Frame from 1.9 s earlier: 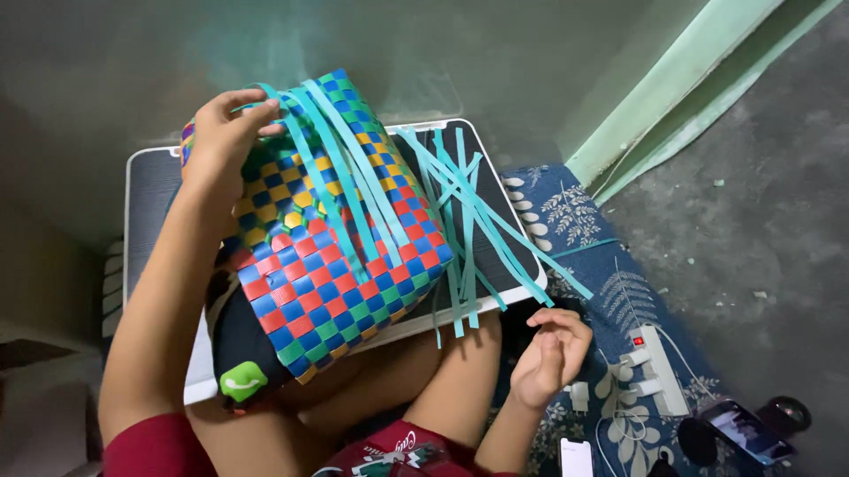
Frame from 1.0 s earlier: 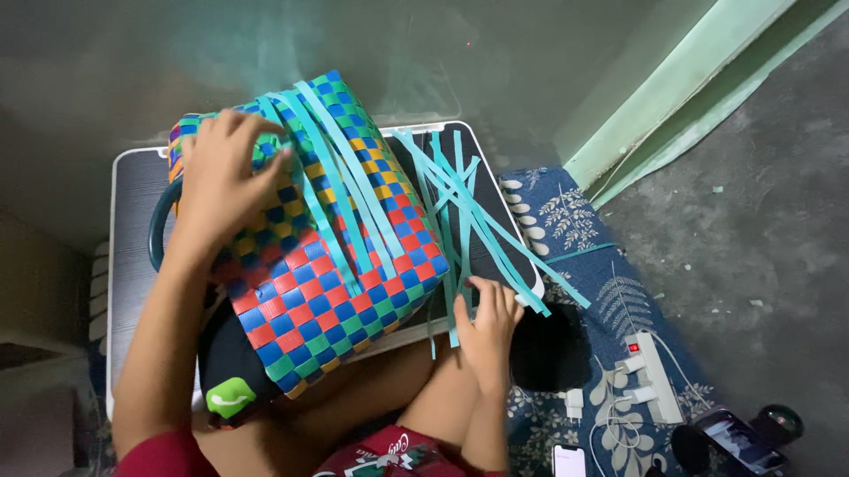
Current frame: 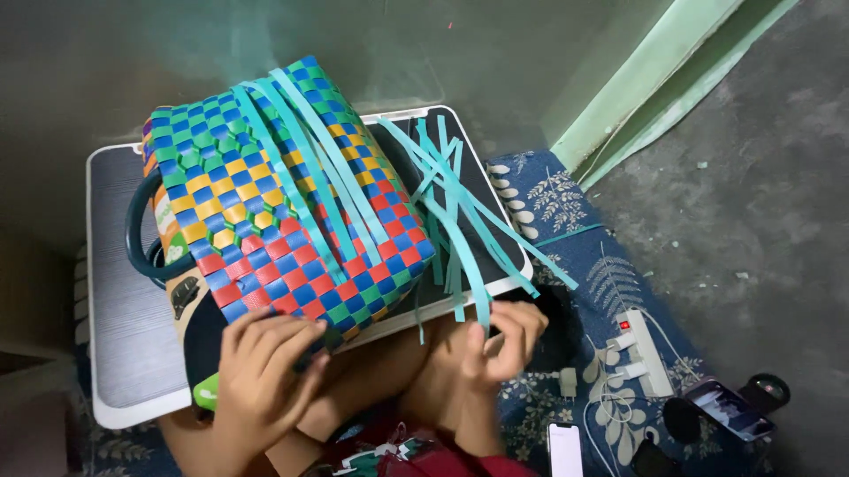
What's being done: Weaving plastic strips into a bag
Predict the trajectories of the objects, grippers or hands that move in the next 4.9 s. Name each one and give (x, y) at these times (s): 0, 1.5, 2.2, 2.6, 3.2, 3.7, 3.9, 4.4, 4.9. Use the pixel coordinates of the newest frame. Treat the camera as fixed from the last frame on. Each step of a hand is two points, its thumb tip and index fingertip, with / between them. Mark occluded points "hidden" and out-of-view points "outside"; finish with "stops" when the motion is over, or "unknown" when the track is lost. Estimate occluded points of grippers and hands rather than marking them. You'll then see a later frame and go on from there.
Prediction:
multicolored checkered woven bag: (285, 212) (291, 232) (291, 232) (291, 232) (285, 234) (283, 247) (282, 246) (284, 229) (284, 231)
light blue plastic strip: (459, 249) (290, 363) (371, 390) (402, 439) (417, 441) (405, 433) (399, 435) (497, 371) (454, 393)
left hand: (325, 355)/(321, 332) (240, 350)/(249, 342) (295, 360)/(304, 348) (383, 427)/(387, 409) (306, 360)/(324, 339) (296, 100)/(304, 119) (264, 20)/(285, 39) (315, 96)/(310, 107) (295, 84)/(294, 88)
right hand: (480, 327)/(483, 316) (473, 439)/(462, 411) (486, 450)/(440, 448) (364, 356)/(363, 322) (343, 338)/(348, 340) (339, 331)/(332, 321) (319, 335)/(317, 318) (324, 300)/(313, 297) (320, 306)/(310, 296)

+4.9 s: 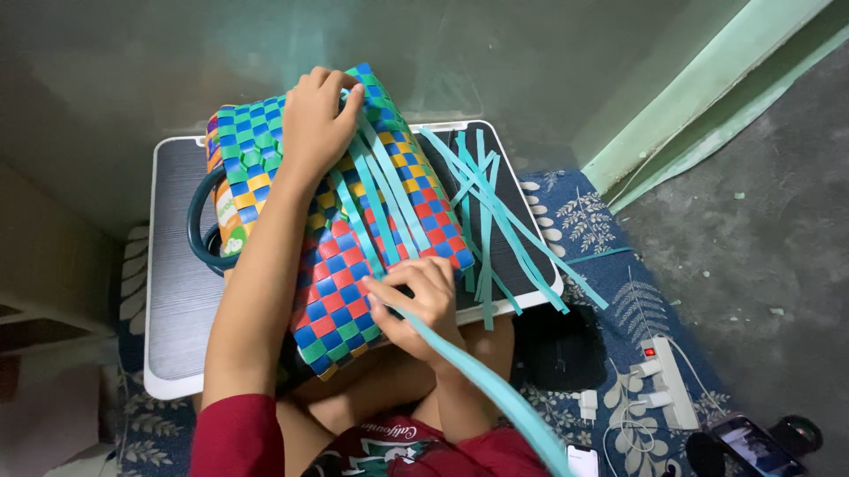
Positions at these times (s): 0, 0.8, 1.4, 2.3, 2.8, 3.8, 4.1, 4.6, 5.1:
light blue plastic strip: (494, 384) (431, 398) (426, 392) (435, 392) (406, 394) (408, 371) (417, 373) (421, 356) (426, 366)
left hand: (359, 87)/(356, 90) (339, 84)/(343, 85) (339, 86)/(342, 88) (314, 70)/(334, 87) (304, 69)/(328, 85) (306, 68)/(327, 84) (305, 68)/(326, 83) (356, 152)/(331, 172) (367, 254)/(358, 253)
right hand: (371, 292)/(363, 282) (369, 304)/(359, 299) (379, 294)/(365, 291) (382, 287)/(374, 292) (379, 315)/(377, 316) (373, 284)/(366, 297) (385, 314)/(384, 316) (381, 302)/(380, 299) (388, 312)/(381, 298)

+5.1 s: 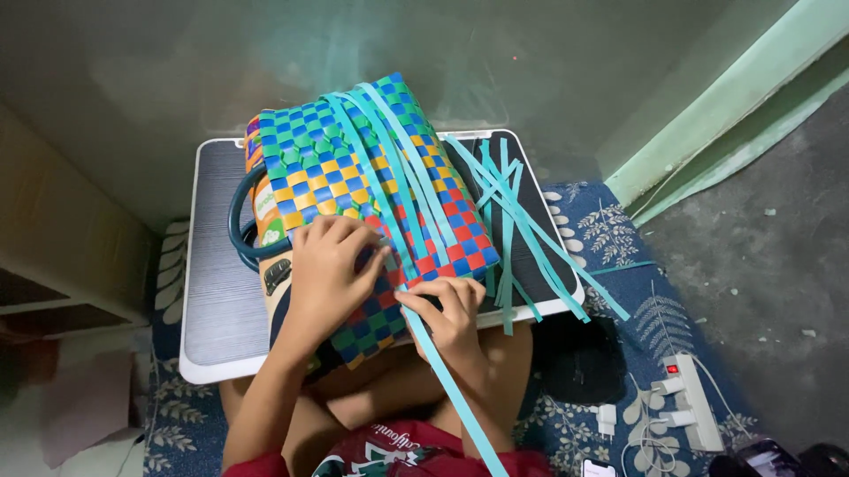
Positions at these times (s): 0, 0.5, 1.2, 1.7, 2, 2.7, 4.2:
light blue plastic strip: (435, 362) (388, 267) (351, 198) (349, 194) (359, 182) (345, 163) (344, 167)
left hand: (383, 251)/(374, 249) (309, 128)/(296, 135) (281, 72)/(273, 64) (310, 131)/(303, 126) (331, 112)/(321, 113) (309, 101)/(307, 105) (308, 92)/(288, 78)
right hand: (400, 307)/(394, 293) (397, 319)/(398, 298) (405, 308)/(403, 302) (406, 317)/(402, 304) (421, 314)/(402, 307) (406, 300)/(407, 295) (391, 264)/(401, 273)

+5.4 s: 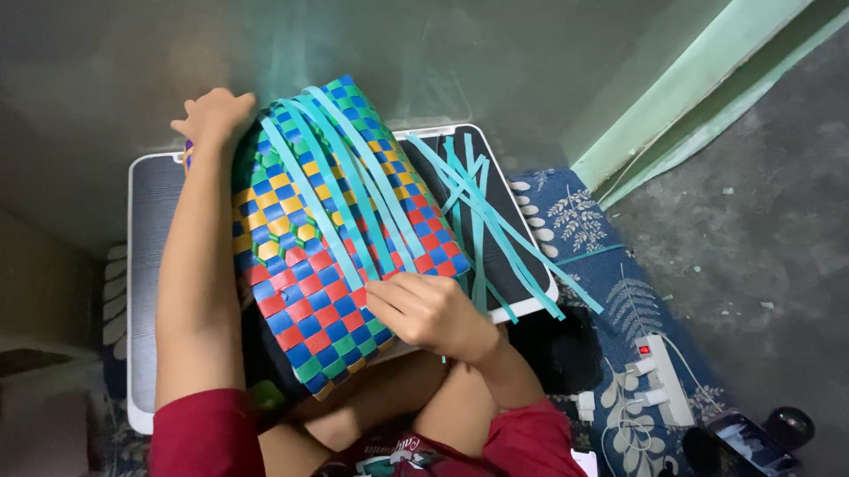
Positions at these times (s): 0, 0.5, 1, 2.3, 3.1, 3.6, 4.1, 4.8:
left hand: (244, 102)/(235, 113) (254, 78)/(248, 89) (256, 82)/(260, 98) (252, 91)/(246, 105) (242, 74)/(234, 83) (237, 76)/(231, 88) stops
right hand: (366, 289)/(374, 301) (368, 289)/(375, 299) (369, 291)/(374, 299) (361, 298)/(378, 312) (430, 348)/(430, 345) (367, 322)/(358, 285) (361, 308)/(352, 280) (333, 335)/(351, 280)

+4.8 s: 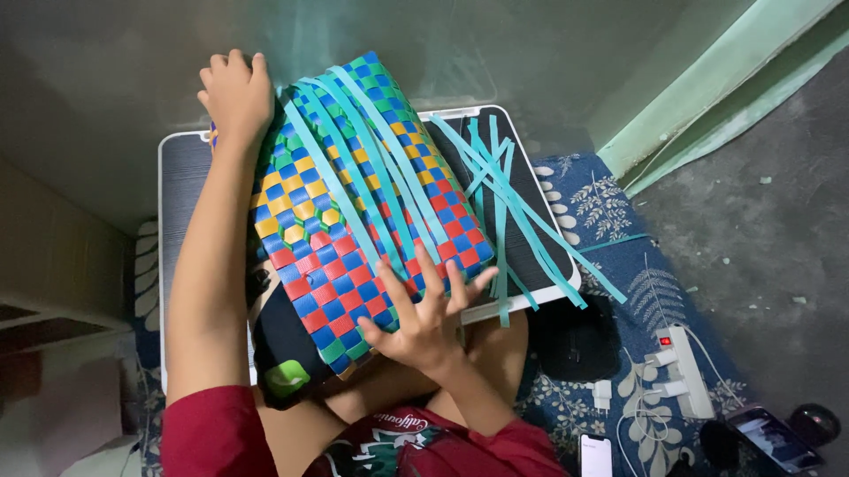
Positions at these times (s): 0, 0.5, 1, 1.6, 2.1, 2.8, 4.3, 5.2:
multicolored checkered woven bag: (349, 219) (346, 216) (345, 217) (358, 210) (358, 210) (365, 215) (364, 233) (364, 233)
light blue plastic strip: hidden hidden hidden hidden hidden (516, 271) (232, 365) hidden
left hand: (256, 56)/(250, 67) (254, 56)/(251, 68) (254, 53)/(253, 65) (346, 144)/(346, 149) (445, 403)/(448, 403) (390, 354)/(390, 341) (307, 410)/(300, 389) (383, 317)/(400, 301)
right hand: (359, 320)/(377, 266) (354, 333)/(369, 271) (379, 324)/(381, 285) (502, 291)/(512, 292) (509, 290)/(510, 296) (569, 346)/(555, 343) (527, 376)/(522, 367) (625, 328)/(622, 321)

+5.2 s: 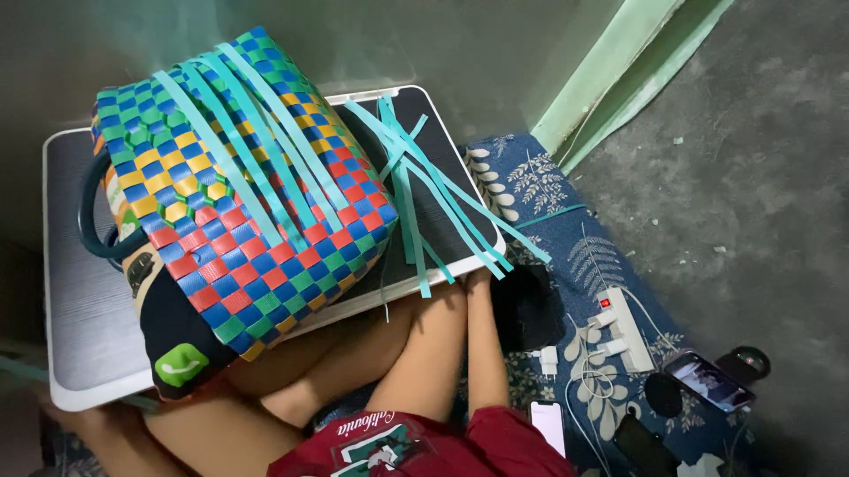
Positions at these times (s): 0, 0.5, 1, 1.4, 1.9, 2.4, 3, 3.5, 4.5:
multicolored checkered woven bag: (239, 196) (244, 184) (241, 188) (240, 213) (238, 205) stops
light blue plastic strip: hidden hidden hidden hidden hidden outside (174, 44) (247, 135) (424, 150)
gray lap table with white rim: (269, 238) (270, 234) (269, 239) (270, 261) (269, 245) stops
left hand: (270, 289)/(294, 274) (323, 311)/(341, 303) (376, 285)/(393, 279) (475, 256)/(493, 249) (531, 256)/(552, 250) (151, 256)/(144, 229) (209, 130)/(200, 142) (237, 193)/(235, 200) (211, 215)/(232, 191)
right hand: (542, 288)/(540, 282) (561, 329)/(557, 320) (564, 285)/(556, 274) (521, 255)/(510, 241) (550, 279)/(540, 257) (538, 262)/(551, 254) (352, 149)/(336, 124) (271, 121)/(220, 93) (347, 67)/(337, 68)

